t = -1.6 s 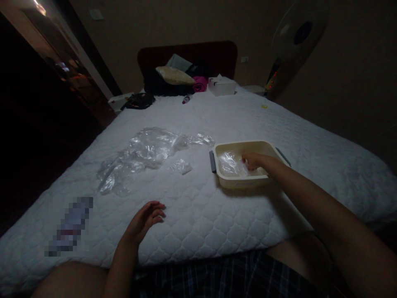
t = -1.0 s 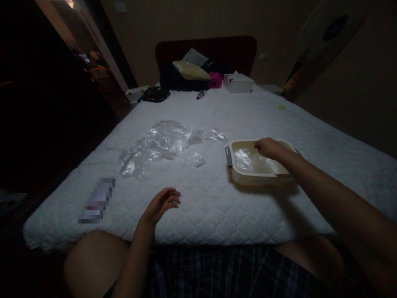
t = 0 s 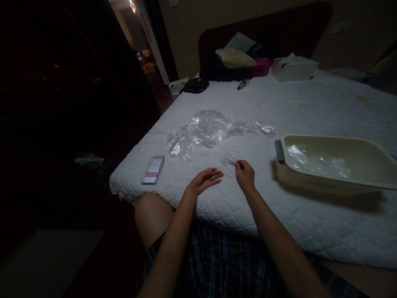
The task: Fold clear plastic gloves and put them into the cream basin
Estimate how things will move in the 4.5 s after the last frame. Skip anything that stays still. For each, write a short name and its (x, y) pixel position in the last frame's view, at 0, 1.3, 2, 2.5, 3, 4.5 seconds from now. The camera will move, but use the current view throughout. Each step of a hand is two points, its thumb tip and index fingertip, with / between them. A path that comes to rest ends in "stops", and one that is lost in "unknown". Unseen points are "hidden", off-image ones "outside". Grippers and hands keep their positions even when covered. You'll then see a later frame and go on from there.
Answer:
clear plastic glove: (230, 160) (228, 169) (229, 170) (223, 181) (216, 180) (224, 173)
left hand: (212, 172)/(216, 170) (219, 169)/(217, 169) (216, 166)/(214, 170) (211, 163)/(215, 169) (204, 163)/(214, 169) (206, 168)/(208, 168)
right hand: (237, 163)/(236, 162) (238, 166)/(237, 168) (247, 164)/(242, 165) (219, 191)/(225, 172) (220, 189)/(218, 177) (244, 169)/(240, 170)

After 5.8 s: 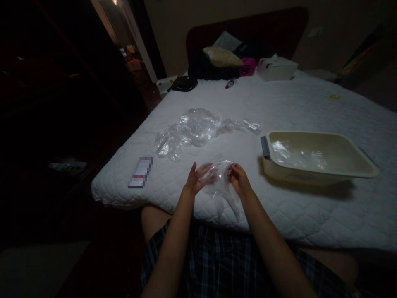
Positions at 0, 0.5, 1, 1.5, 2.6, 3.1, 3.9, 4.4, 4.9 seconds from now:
clear plastic glove: (221, 185) (222, 183) (210, 189) (217, 192) (215, 184) (215, 186) (214, 184) (212, 184) (215, 182)
left hand: (196, 162)/(211, 164) (206, 167)/(211, 166) (201, 167)/(211, 171) (205, 167)/(210, 170) (201, 166)/(202, 169) (202, 164)/(201, 169) (191, 167)/(190, 169) (184, 172)/(184, 170) (180, 171)/(180, 170)
right hand: (232, 166)/(232, 166) (234, 166)/(235, 165) (238, 162)/(230, 165) (227, 167)/(225, 169) (236, 159)/(236, 157) (226, 174)/(226, 172) (226, 175)/(226, 172) (228, 171)/(229, 170) (188, 201)/(189, 200)

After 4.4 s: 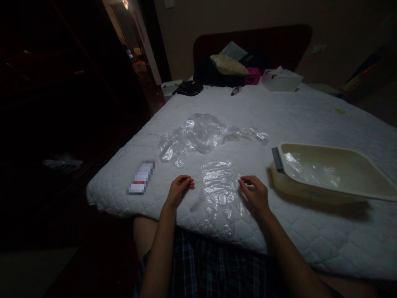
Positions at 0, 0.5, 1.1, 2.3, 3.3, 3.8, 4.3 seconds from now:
left hand: (190, 180)/(189, 177) (186, 178)/(185, 177) (191, 181)/(192, 178) (203, 188)/(202, 188) stops
right hand: (239, 182)/(238, 181) (193, 212)/(193, 211) (204, 194)/(200, 190) (220, 189)/(220, 183) (221, 189)/(219, 190) (205, 223)/(200, 220) (211, 226)/(208, 226)

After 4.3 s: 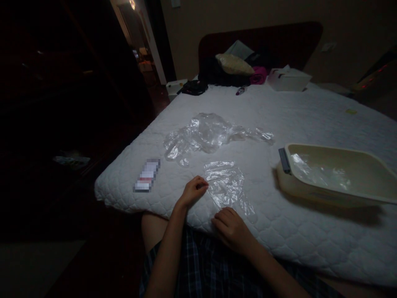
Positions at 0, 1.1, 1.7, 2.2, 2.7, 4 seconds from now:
left hand: (207, 187)/(208, 186) (206, 187)/(209, 186) (207, 185)/(206, 185) (205, 174)/(204, 175) (210, 172)/(209, 173) (212, 175)/(210, 171)
right hand: (216, 225)/(212, 225) (217, 243)/(213, 240) (245, 199)/(239, 192) (244, 169)/(242, 170) (243, 171)/(240, 170) (244, 173)/(243, 169)

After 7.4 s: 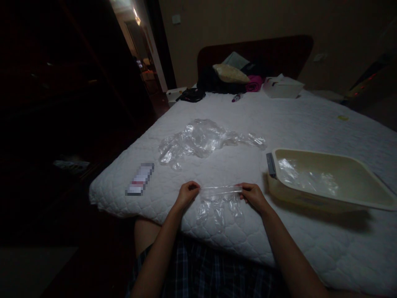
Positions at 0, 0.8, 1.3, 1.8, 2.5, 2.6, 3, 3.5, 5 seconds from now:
clear plastic glove: (220, 204) (219, 203) (211, 205) (213, 204) (216, 203) (217, 203) (219, 200) (220, 198) (220, 197)
left hand: (200, 190)/(199, 188) (201, 187)/(199, 185) (201, 188)/(199, 185) (202, 191)/(205, 190) (195, 189)/(195, 194) (198, 191)/(198, 196) (202, 192)/(200, 192) stops
right hand: (238, 189)/(234, 187) (241, 185)/(238, 178) (221, 192)/(221, 192) (221, 193)/(220, 190) (238, 190)/(240, 194) stops

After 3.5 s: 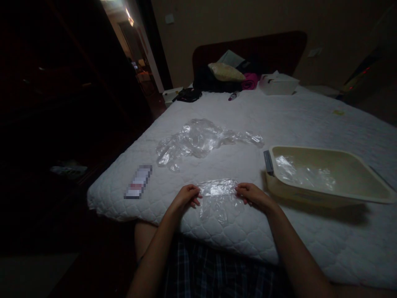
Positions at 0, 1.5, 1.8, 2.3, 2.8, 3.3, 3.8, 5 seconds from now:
left hand: (202, 189)/(199, 192) (203, 192)/(201, 191) (202, 193)/(201, 191) (203, 192)/(201, 191) (204, 195)/(201, 192) stops

